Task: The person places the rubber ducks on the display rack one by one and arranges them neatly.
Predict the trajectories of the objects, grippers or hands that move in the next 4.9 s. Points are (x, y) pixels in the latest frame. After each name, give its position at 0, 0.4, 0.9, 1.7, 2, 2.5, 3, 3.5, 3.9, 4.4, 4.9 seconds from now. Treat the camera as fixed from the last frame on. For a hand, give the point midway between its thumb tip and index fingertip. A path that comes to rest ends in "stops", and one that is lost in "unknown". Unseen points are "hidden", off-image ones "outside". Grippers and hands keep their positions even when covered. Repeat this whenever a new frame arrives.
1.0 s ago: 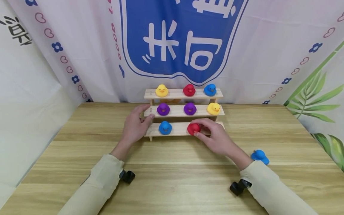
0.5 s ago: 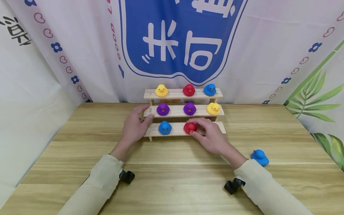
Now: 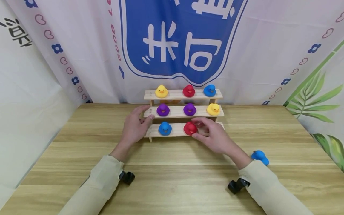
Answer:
blue rubber duck: (260, 158) (260, 158) (260, 158) (260, 158) (260, 158) (261, 158) (258, 154) (249, 146) (243, 143) (236, 134) (223, 128)
right hand: (188, 127) (200, 127) (215, 131) (234, 139) (240, 144) (244, 151) (245, 153) (238, 145) (233, 142) (227, 133) (217, 127)

